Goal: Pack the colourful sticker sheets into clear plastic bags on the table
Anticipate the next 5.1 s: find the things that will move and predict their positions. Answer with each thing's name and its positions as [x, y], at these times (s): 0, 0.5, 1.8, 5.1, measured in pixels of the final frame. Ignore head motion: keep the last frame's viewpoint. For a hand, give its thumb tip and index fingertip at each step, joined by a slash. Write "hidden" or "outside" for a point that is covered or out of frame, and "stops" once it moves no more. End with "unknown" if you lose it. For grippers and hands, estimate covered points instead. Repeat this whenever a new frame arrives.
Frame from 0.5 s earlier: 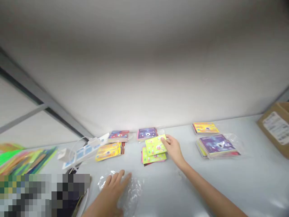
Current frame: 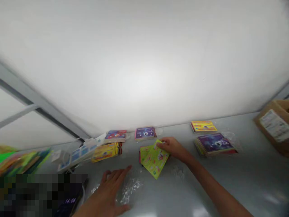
clear plastic bag: [121, 190] [142, 164] [146, 159] hidden
green sticker sheet: [155, 160] [158, 152] [152, 154] hidden
green sticker sheet: [144, 154] [144, 154] hidden [163, 173]
left hand: [125, 205]/[132, 168] [148, 172]/[142, 148] [154, 162]/[149, 143] unknown
right hand: [156, 144]/[157, 149] [160, 138]/[159, 131] [158, 146]/[150, 146] [156, 155]/[155, 158]

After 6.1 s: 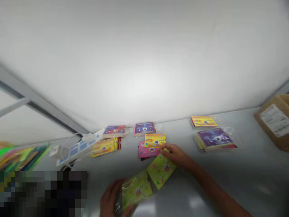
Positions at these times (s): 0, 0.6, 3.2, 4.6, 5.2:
green sticker sheet: [161, 169] [168, 167] hidden [135, 194] [127, 197]
yellow sticker sheet: [155, 140] [155, 140] [155, 142] [159, 181] [142, 185]
right hand: [160, 151]/[160, 154] [167, 150]/[166, 153] [164, 141]/[166, 144] [165, 174]/[167, 178] [151, 180]/[149, 175]

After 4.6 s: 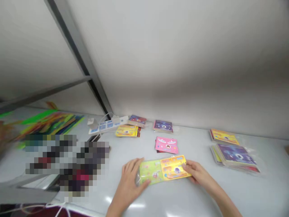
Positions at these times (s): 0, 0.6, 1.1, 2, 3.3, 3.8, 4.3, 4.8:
green sticker sheet: [150, 172] [143, 172] hidden hidden hidden hidden hidden hidden
yellow sticker sheet: [175, 168] [160, 166] [151, 172] [151, 171] hidden hidden hidden hidden
pink sticker sheet: [167, 145] [167, 145] [167, 145] [187, 165] [151, 170] stops
pink sticker sheet: hidden hidden hidden [166, 144] [166, 144] [168, 143] [184, 159] [175, 160]
right hand: [182, 164]/[181, 170] [170, 164]/[165, 162] [177, 150]/[177, 151] [198, 160]/[205, 169] [179, 149]/[179, 155] [178, 147]/[180, 153] [195, 155]/[200, 163] [189, 157]/[189, 165]

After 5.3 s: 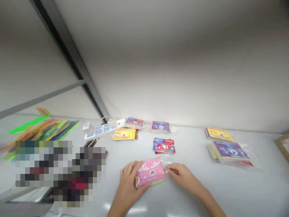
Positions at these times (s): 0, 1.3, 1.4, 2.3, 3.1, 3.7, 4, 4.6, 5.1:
pink sticker sheet: [151, 172] [150, 173] [150, 173] [143, 177] hidden hidden hidden hidden hidden
red and blue sticker sheet: [164, 145] [178, 148] [182, 156] [160, 169] [154, 171] [153, 172] [152, 172] hidden hidden
red and blue sticker sheet: hidden [164, 147] [164, 147] [164, 147] [164, 147] [184, 163] [179, 164] [155, 171] [154, 172]
right hand: [167, 170]/[164, 176] [190, 151]/[193, 157] [194, 156]/[198, 162] [175, 168]/[176, 177] [177, 152]/[178, 157] [196, 161]/[203, 169] [193, 162]/[198, 170] [170, 171]/[175, 177] [175, 151]/[176, 150]

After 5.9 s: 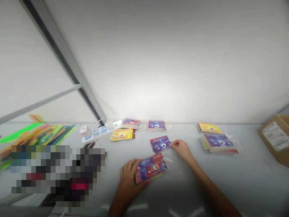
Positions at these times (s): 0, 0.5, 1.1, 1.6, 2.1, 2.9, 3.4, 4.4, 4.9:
purple sticker sheet: [161, 144] [178, 142] [175, 153] [154, 167] [150, 169] [148, 167] [147, 166] stops
purple sticker sheet: hidden [164, 144] [164, 144] [164, 144] [164, 144] [164, 144] [165, 143] [166, 152] [171, 151]
right hand: [170, 144]/[172, 147] [188, 139]/[189, 143] [184, 145]/[185, 148] [168, 162]/[171, 166] [166, 165]/[164, 171] [169, 146]/[171, 141] [170, 146]/[174, 142] [172, 146]/[173, 150] [175, 144]/[176, 146]

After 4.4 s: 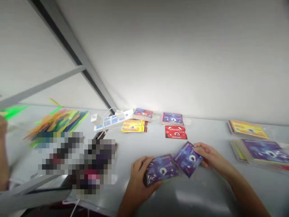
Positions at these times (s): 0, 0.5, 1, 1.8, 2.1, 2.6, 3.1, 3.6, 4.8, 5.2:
purple sticker sheet: [188, 159] [195, 158] [192, 157] [168, 176] [167, 175] [166, 175] [166, 177] [166, 177] [158, 178] hidden
red sticker sheet: [176, 132] [176, 132] [176, 132] [176, 132] [176, 132] [177, 136] [179, 138] [182, 138] [175, 160] [167, 166]
right hand: [194, 149]/[194, 152] [198, 147]/[198, 147] [197, 147]/[196, 147] [180, 167]/[173, 167] [191, 147]/[184, 143] [187, 144]/[185, 142] [188, 146]/[189, 140] [194, 145]/[194, 142] [189, 158]/[184, 165] [185, 163]/[175, 159]

